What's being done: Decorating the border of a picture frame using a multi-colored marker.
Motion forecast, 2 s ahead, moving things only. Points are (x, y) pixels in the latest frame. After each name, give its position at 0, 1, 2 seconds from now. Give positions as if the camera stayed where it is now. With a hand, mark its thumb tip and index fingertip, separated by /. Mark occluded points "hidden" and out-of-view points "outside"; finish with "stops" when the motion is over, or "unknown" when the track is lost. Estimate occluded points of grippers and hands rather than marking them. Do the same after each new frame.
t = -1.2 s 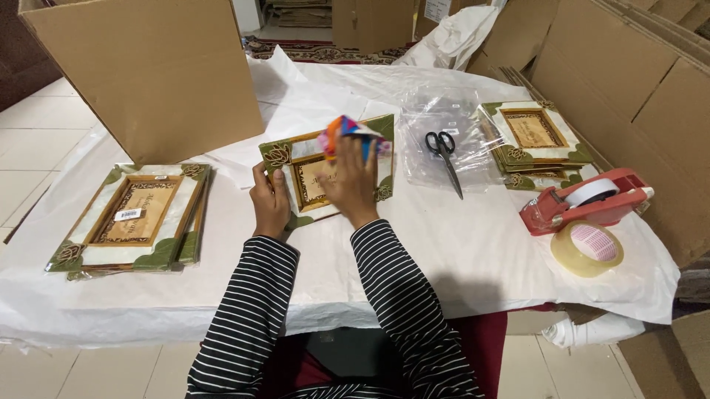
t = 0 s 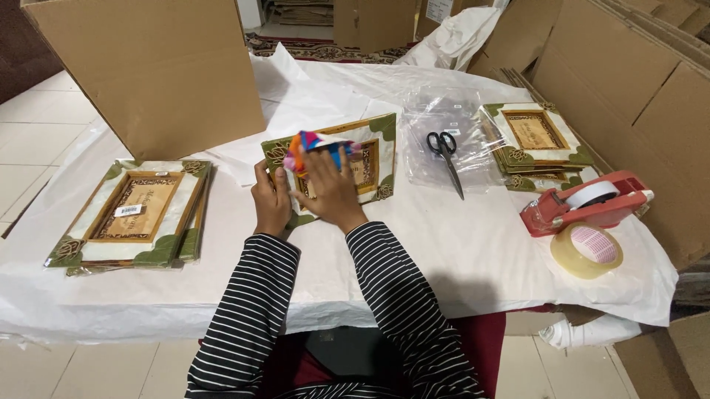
multi-colored cloth: (318, 152) (378, 130) (371, 134)
right hand: (290, 193)/(300, 149) (338, 156)/(367, 122) (331, 156)/(362, 123)

